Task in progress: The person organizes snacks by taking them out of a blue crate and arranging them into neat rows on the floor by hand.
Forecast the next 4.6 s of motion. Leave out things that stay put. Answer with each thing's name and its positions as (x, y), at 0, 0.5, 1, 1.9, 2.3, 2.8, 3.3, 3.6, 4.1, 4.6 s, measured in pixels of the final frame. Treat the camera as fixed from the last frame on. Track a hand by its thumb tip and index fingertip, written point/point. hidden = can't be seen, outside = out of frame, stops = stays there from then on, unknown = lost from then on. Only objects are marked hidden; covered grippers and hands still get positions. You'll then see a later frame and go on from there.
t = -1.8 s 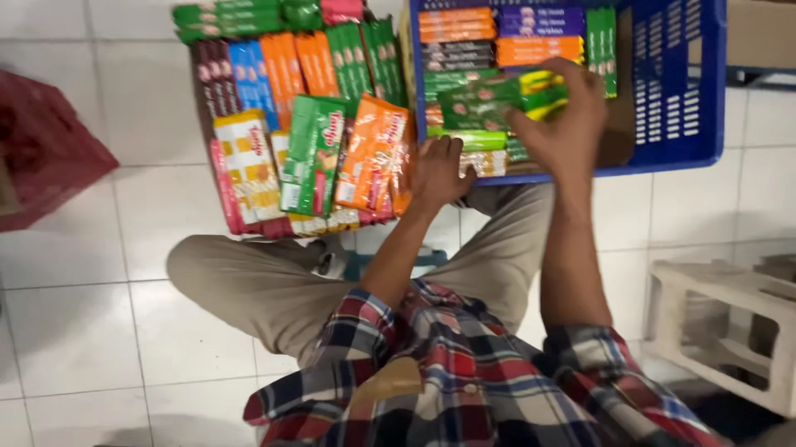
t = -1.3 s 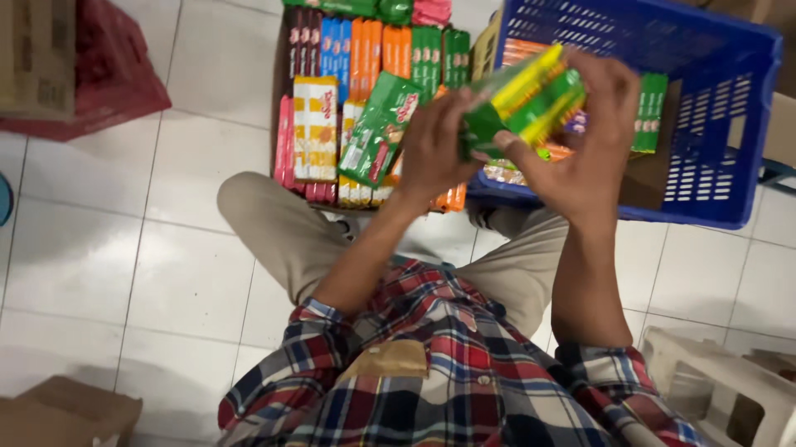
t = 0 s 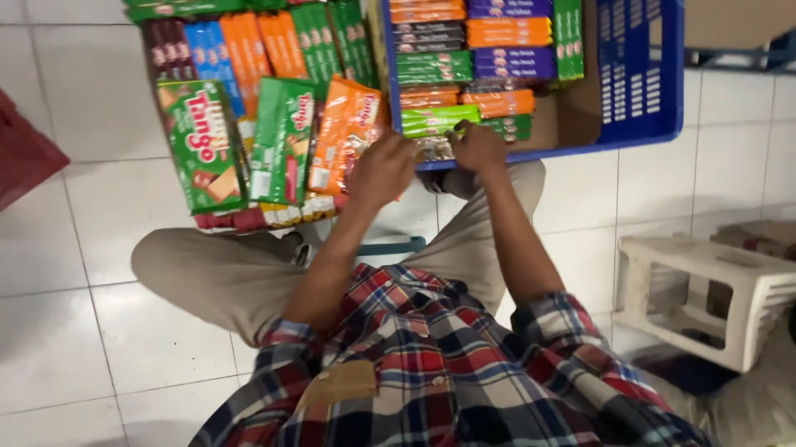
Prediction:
lime green Tango wafer bundle: (439, 120) (434, 119) (433, 109) (511, 67) (424, 95) (280, 94) (263, 123) (246, 114) stops
green Tango wafer bundle: (434, 67) (434, 67) (434, 67) (434, 67) (434, 67) (434, 67) (434, 67) (434, 67) (434, 67) (419, 60)
left hand: (415, 158)/(416, 147) (431, 144)/(424, 148) (429, 148)/(424, 148) (441, 145)/(438, 121) (434, 164)/(357, 89) (286, 152)/(240, 79) (260, 164)/(235, 82) (408, 175)/(407, 139) (428, 135)/(417, 136) (429, 135)/(419, 125)
right hand: (449, 134)/(458, 130) (454, 99)/(477, 115) (449, 90)/(454, 94) (494, 84)/(542, 26) (467, 111)/(527, 33) (415, 143)/(423, 124) (414, 147)/(425, 137) (431, 144)/(436, 135) (439, 107)/(437, 74) (418, 97)/(411, 60)

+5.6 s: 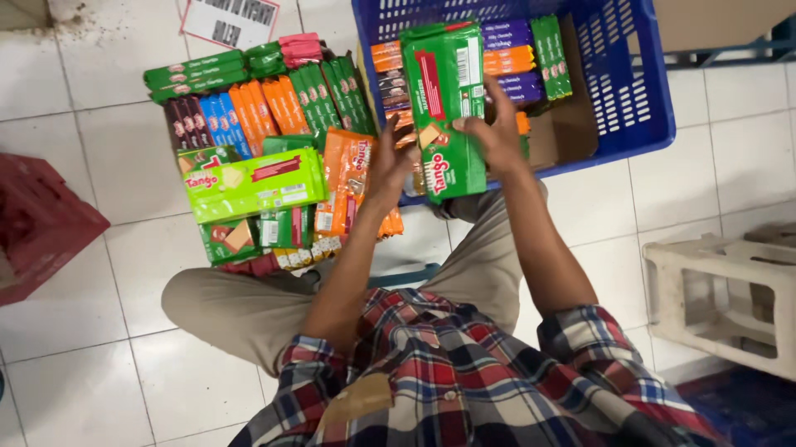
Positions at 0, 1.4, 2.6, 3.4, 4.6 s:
green Tango wafer bundle: (445, 109) (307, 91) (296, 116) stops
yellow and white Tango wafer bundle: (437, 176) (437, 176) (437, 176) (421, 163) (414, 143)
left hand: (416, 148)/(396, 112) (300, 102)/(290, 71) (418, 183)/(414, 181) (416, 177)/(413, 182) (407, 174)/(395, 124)
right hand: (459, 123)/(477, 74) (379, 169)/(401, 172) (463, 163)/(478, 157) (441, 130)/(469, 131) (445, 107)/(434, 96)

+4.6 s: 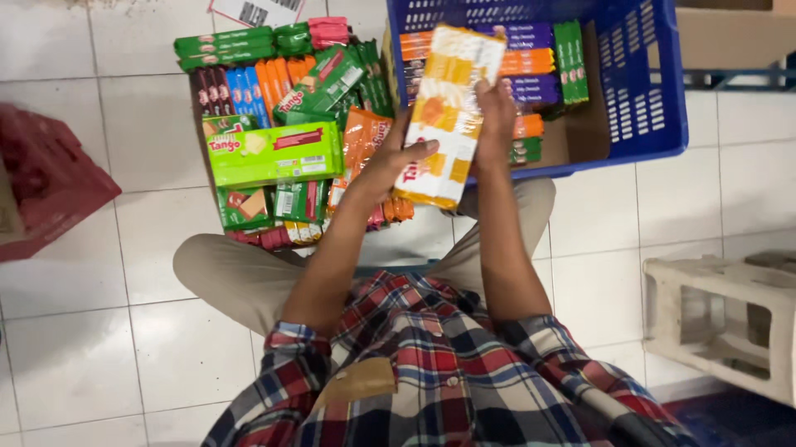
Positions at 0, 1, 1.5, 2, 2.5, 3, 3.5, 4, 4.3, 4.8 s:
dark green Tango wafer bundle: (244, 202) (244, 202) (244, 202) (244, 202) (244, 202) (244, 202) (223, 180) (209, 194) (314, 144) (313, 139)
lime green Tango wafer bundle: (275, 153) (275, 153) (275, 153) (275, 153) (275, 153) (264, 157) (305, 146) (296, 165) (240, 177) (240, 177)
yellow and white Tango wafer bundle: (448, 115) (341, 68) (338, 59) (313, 78) stops
yellow and white Tango wafer bundle: hidden hidden hidden hidden hidden hidden hidden hidden (204, 199) (255, 179)
left hand: (437, 147)/(427, 101) (337, 87)/(341, 50) (317, 71)/(319, 47) unknown
right hand: (480, 84)/(469, 75) (394, 156)/(418, 151) (397, 156)/(420, 148) (392, 156)/(417, 151) (329, 178)/(334, 146) (299, 169)/(273, 125) (337, 168)/(328, 127) (297, 197)/(301, 143) (316, 155)/(344, 86) (324, 161)/(318, 98)

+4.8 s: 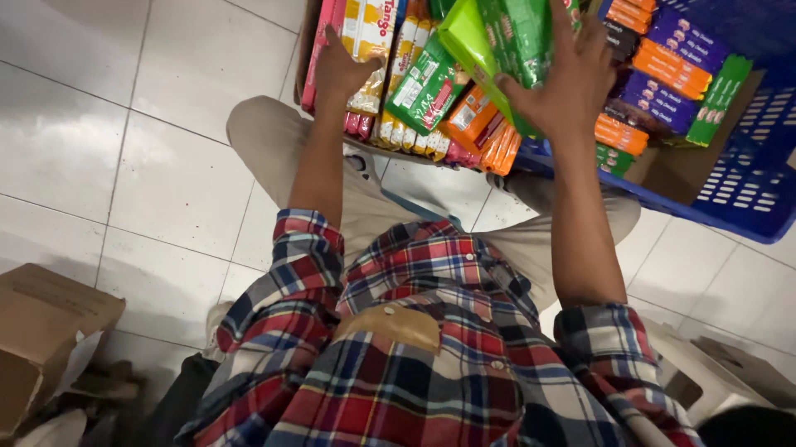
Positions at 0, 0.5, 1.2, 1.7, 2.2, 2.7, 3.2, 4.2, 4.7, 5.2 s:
dark green Tango wafer bundle: (529, 50) (540, 63) (540, 63) (540, 63) (527, 31) (354, 62) (320, 28) (327, 44) (334, 46) (334, 46)
lime green Tango wafer bundle: (473, 52) (473, 52) (473, 52) (473, 52) (473, 52) (473, 52) (492, 40) (497, 54) outside outside
yellow and white Tango wafer bundle: (369, 50) (379, 56) (378, 52) (376, 50) (374, 54) (372, 61) (370, 68) stops
left hand: (383, 61)/(327, 26) (394, 71)/(351, 25) (391, 81)/(358, 33) (381, 94)/(348, 51) (374, 97)/(369, 74) (374, 74)/(318, 7) (339, 48)/(289, 5) (366, 73)/(358, 50) (445, 21)/outside unknown
right hand: (500, 79)/(555, 2) (427, 160)/(428, 147) (424, 174)/(427, 156) (437, 168)/(444, 152) (499, 66)/outside (413, 61)/(413, 3) (489, 74)/(523, 31) (490, 102)/(527, 17) (420, 83)/outside (463, 88)/(488, 44)

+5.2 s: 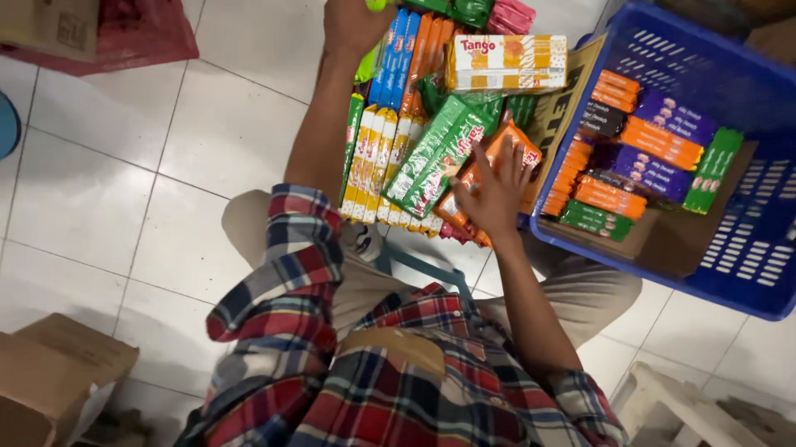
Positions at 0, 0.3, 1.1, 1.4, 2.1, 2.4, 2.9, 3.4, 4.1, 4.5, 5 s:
lime green Tango wafer bundle: (381, 59) (379, 32) (359, 38) stops
yellow and white Tango wafer bundle: (506, 62) (506, 62) (506, 62) (506, 62) (506, 62) (506, 62) (506, 62) (506, 62) (511, 63) (493, 62) (477, 160)
green Tango wafer bundle: (442, 154) (442, 154) (442, 154) (449, 149) (436, 114) (419, 35) (406, 29) (408, 31) (394, 50) stops
right hand: (451, 182)/(474, 144) (451, 179)/(474, 144) (455, 181)/(476, 145) (465, 194)/(492, 165) (426, 127)/(478, 71) (398, 43)/outside (377, 46)/(412, 18) (380, 54)/(400, 23) (447, 98)/(459, 20) (499, 95)/(491, 23) (489, 205)/(501, 141)

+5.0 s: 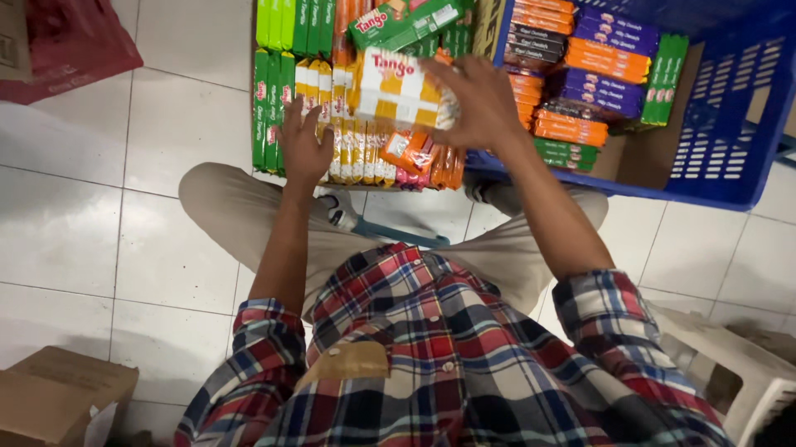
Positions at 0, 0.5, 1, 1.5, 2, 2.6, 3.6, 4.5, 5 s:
green Tango wafer bundle: (408, 19) (408, 19) (423, 7) outside outside outside stops
yellow and white Tango wafer bundle: (408, 91) (417, 122) (417, 122) (417, 122) (409, 121) (433, 69) (448, 75) outside outside
left hand: (328, 129)/(320, 107) (357, 68)/(360, 51) (410, 54)/outside (389, 13)/outside (384, 17)/outside (378, 28)/outside (401, 105)/(408, 89) (375, 81)/(363, 49) (376, 84)/(369, 56)
right hand: (429, 134)/(422, 61) (472, 83)/(471, 58) (425, 102)/(427, 81) (419, 103)/(422, 89) (419, 162)/(416, 92) (433, 123)/(456, 65) (425, 102)/(474, 45) (380, 10)/outside (359, 21)/outside

